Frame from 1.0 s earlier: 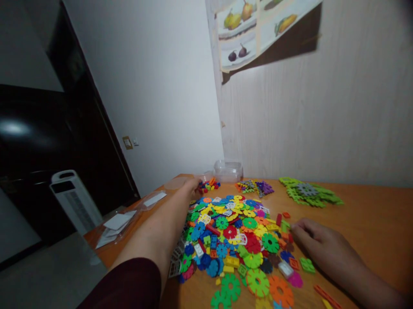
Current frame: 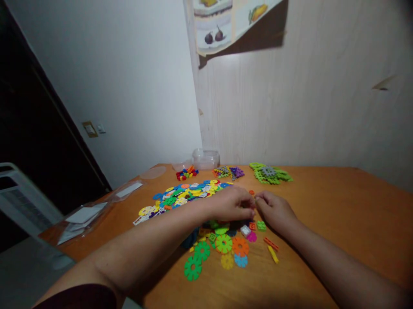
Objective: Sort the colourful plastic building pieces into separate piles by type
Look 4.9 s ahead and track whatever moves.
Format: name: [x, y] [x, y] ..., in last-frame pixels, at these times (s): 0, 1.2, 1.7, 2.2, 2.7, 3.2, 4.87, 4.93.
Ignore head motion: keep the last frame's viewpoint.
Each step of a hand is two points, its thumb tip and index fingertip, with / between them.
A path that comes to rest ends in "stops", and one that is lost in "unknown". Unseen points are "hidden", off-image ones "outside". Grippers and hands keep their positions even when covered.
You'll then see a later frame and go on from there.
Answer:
lime green square brick: [261, 226] [241, 196] hidden hidden hidden hidden hidden hidden
left hand: [254, 216]/[252, 214] [244, 202]/[239, 198] [186, 168]/[184, 168] [193, 167]/[191, 168] [247, 217]/[250, 216] [256, 236]/[251, 230] [186, 164]/[186, 165] [189, 167]/[188, 167]

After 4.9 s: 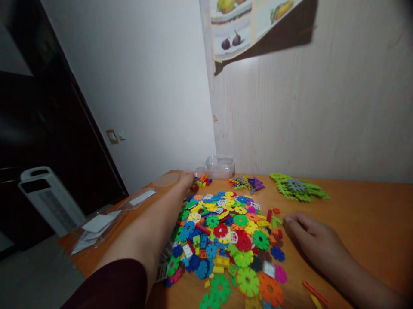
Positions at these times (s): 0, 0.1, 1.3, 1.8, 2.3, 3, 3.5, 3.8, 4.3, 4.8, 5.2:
left hand: [199, 172]/[199, 174] [203, 175]/[202, 176] [279, 232]/[272, 226] [203, 174]/[203, 177] unknown

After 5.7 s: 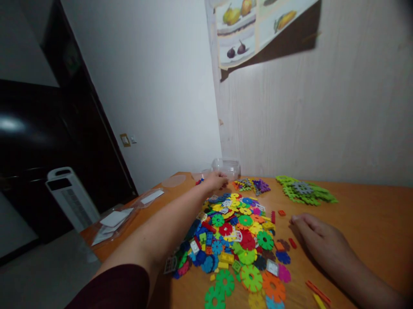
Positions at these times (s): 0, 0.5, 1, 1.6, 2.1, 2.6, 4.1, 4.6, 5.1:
long red brick: [273, 217] [273, 217] [273, 217] [273, 217] [273, 217] [273, 217] [200, 180] hidden hidden

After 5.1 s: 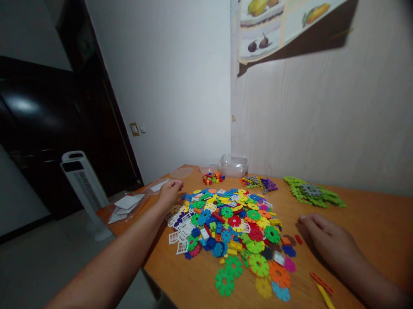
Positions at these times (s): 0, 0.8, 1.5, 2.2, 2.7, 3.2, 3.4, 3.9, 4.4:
long orange strip: [321, 282] [321, 282] [321, 282] [315, 274] [281, 248] hidden hidden hidden hidden
left hand: [183, 182]/[184, 187] [173, 194]/[180, 200] [169, 191]/[176, 197] [181, 197]/[182, 195] [279, 263]/[287, 251] [248, 214]/[247, 213] [218, 184]/[216, 184] [213, 176]/[209, 173] [246, 182]/[247, 183]
right hand: [301, 218]/[302, 231] [303, 218]/[302, 227] [300, 225]/[306, 235] [309, 274]/[325, 275] [284, 244]/[292, 249] [297, 224]/[301, 233] [307, 222]/[310, 232] [306, 223]/[310, 236] [305, 223]/[313, 236]

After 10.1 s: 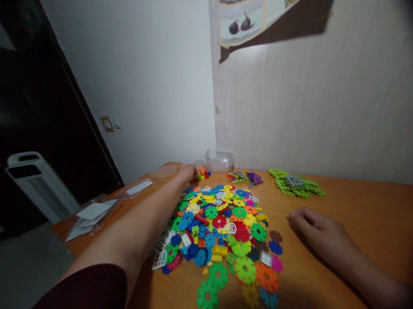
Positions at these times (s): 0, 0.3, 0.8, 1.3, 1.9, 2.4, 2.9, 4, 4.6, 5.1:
right hand: [292, 217]/[296, 228] [292, 216]/[297, 227] [291, 215]/[296, 227] [291, 216]/[296, 228] [291, 217]/[294, 226] [292, 216]/[294, 223] [293, 216]/[297, 225] [290, 216]/[292, 223] [290, 219]/[288, 223] [282, 230]/[282, 230]

